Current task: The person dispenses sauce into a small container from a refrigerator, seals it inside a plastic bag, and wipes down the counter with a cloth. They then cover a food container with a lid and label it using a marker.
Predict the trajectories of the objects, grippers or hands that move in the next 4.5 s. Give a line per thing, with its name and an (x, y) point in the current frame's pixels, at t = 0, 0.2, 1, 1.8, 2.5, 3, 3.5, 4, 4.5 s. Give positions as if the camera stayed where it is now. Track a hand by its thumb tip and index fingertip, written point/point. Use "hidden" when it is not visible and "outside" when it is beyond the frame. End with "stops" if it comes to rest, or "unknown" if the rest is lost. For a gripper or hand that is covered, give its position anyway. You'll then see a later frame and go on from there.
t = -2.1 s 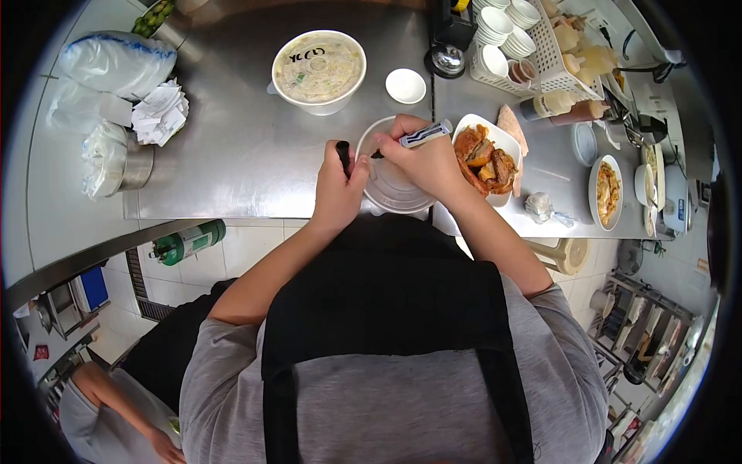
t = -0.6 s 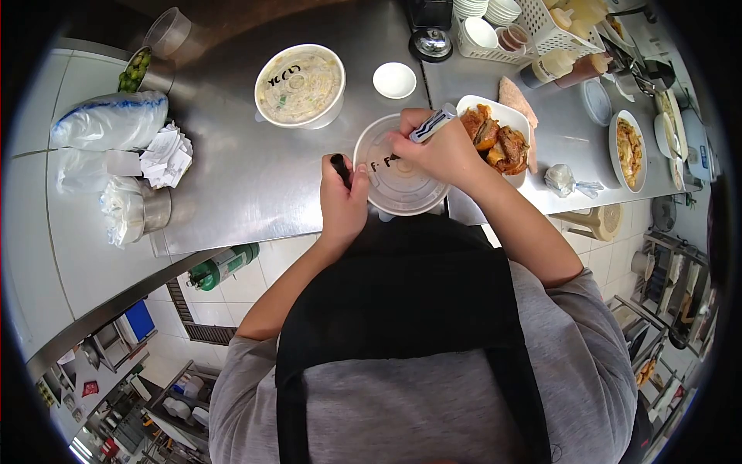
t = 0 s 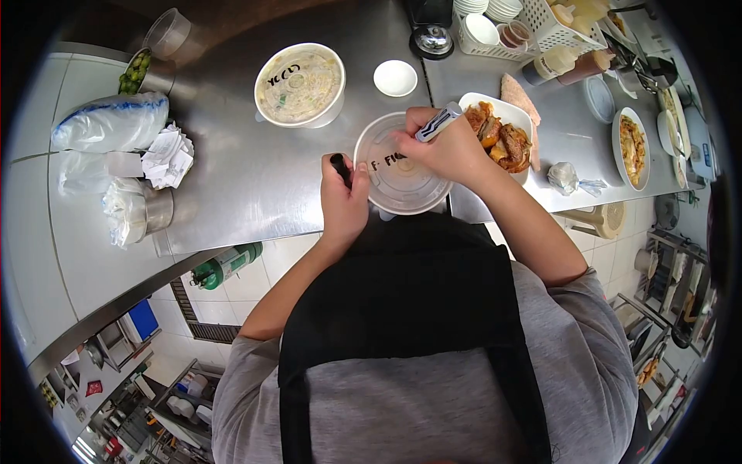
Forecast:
marker pen: (434, 125) (434, 123) (444, 121) (456, 115) (461, 109) (459, 107) (500, 86) (444, 169) (482, 207)
black marker cap: (340, 167) (340, 167) (339, 167) (338, 167) (337, 166) (337, 166) (327, 166) (387, 188) hidden
left hand: (360, 165)/(353, 167) (361, 166)/(353, 168) (360, 166)/(353, 167) (361, 165)/(354, 167) (362, 165)/(354, 166) (360, 164)/(352, 166) (351, 164)/(342, 161) (427, 204)/(420, 182) (522, 221)/(523, 199)
right hand: (396, 138)/(419, 141) (399, 133)/(421, 138) (412, 129)/(432, 136) (422, 121)/(440, 131) (431, 113)/(447, 124) (430, 109)/(447, 119) (453, 89)/(468, 101) (418, 187)/(439, 189) (568, 230)/(570, 215)

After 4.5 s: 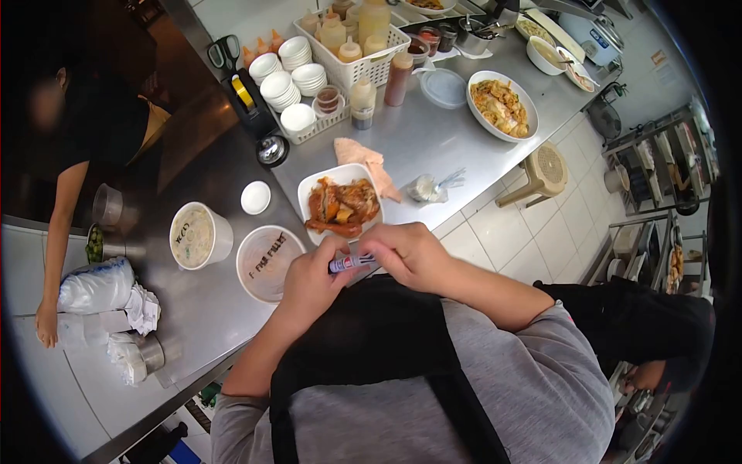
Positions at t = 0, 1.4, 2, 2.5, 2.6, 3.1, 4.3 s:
marker pen: (351, 263) (398, 134) stops
left hand: (353, 266)/(340, 250) (417, 222)/(415, 215) (355, 258)/(358, 260) (348, 260)/(353, 260) stops
right hand: (363, 258)/(362, 243) (465, 46)/(463, 44) outside/(451, 0) (491, 22)/(495, 23) (494, 14)/(497, 16) outside (465, 20)/(475, 19)

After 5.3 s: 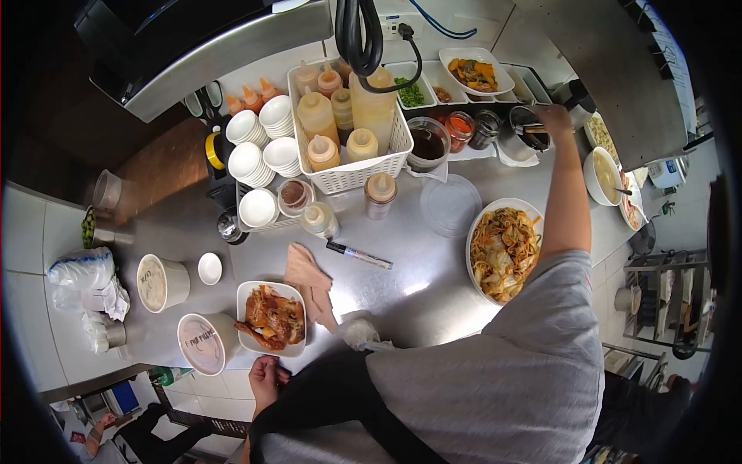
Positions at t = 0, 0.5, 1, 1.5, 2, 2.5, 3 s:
right hand: (534, 112)/(543, 114) (546, 134)/(549, 137) (562, 127)/(561, 126) (551, 135)/(553, 136) (531, 138)/(535, 134) (548, 122)/(552, 123) (576, 115)/(577, 114)

